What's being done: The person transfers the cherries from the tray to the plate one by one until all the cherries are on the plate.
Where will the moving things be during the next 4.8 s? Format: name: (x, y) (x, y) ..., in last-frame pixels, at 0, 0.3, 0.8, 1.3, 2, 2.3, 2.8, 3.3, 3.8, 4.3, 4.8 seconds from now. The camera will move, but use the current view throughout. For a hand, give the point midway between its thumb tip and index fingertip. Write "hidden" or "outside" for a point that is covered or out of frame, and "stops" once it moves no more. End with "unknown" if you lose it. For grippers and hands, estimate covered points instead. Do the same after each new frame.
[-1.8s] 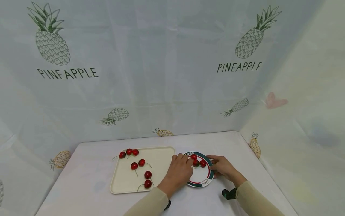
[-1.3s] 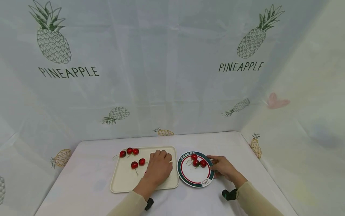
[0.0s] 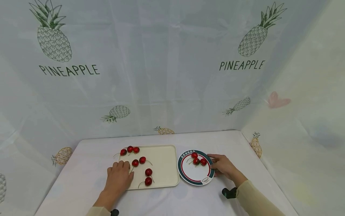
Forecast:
red cherry with stem: (135, 163) (135, 163) (135, 163) (136, 165) (139, 161) (148, 157) (169, 157) (187, 162) (199, 167) (203, 168) (205, 169)
left hand: (129, 174) (126, 175) (125, 174) (124, 173) (127, 170) (137, 166) (158, 165) (177, 166) (190, 170) (194, 171) (196, 172)

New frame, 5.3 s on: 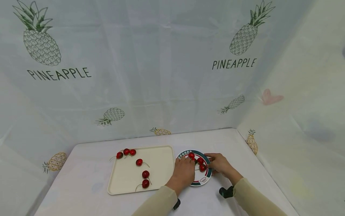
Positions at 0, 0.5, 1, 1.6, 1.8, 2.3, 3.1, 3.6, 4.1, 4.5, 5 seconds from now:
left hand: (194, 171) (196, 169) (188, 169) (140, 173) (129, 177) (126, 186) (137, 193) (135, 192) (133, 188) (132, 188) (132, 185)

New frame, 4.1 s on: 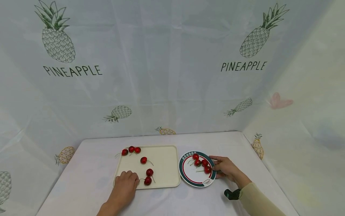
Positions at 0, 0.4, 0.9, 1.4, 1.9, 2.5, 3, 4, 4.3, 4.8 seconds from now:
red cherry with stem: (148, 181) (147, 180) (147, 178) (148, 176) (149, 175) (158, 168) (177, 160) (190, 157) stops
left hand: (137, 185) (136, 185) (137, 182) (138, 182) (140, 180) (148, 173) (170, 164) (183, 160) (184, 161) (180, 162)

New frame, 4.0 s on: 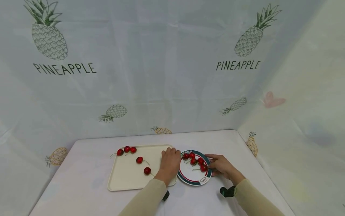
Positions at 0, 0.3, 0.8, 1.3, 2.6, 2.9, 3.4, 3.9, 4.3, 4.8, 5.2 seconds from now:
red cherry with stem: (147, 171) (147, 171) (147, 171) hidden (146, 170) (145, 170) (144, 169) (144, 165) (147, 163) (168, 162) (183, 163)
left hand: (179, 159) (180, 160) (176, 161) (164, 169) (135, 175) (137, 180) (134, 177) (133, 173) (136, 170) (157, 167) (173, 165)

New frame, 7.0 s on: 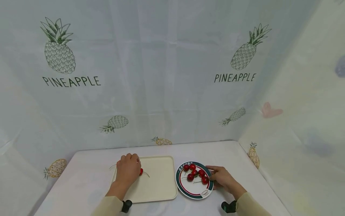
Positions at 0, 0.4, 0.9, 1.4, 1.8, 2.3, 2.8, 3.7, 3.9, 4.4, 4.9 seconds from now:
red cherry with stem: (141, 172) (141, 172) (141, 172) (138, 171) (138, 172) (139, 173) (141, 174) (157, 173) (166, 172) (192, 174) (195, 176)
left hand: (138, 165) (145, 175) (147, 181) (138, 189) (130, 186) (133, 185) (134, 185) (149, 180) (158, 178) (184, 178) (189, 177)

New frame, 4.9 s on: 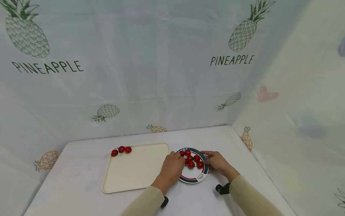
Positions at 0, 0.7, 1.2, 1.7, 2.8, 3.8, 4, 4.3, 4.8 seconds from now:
left hand: (184, 166) (184, 167) (185, 165) (169, 160) (105, 153) (102, 158) (101, 158) stops

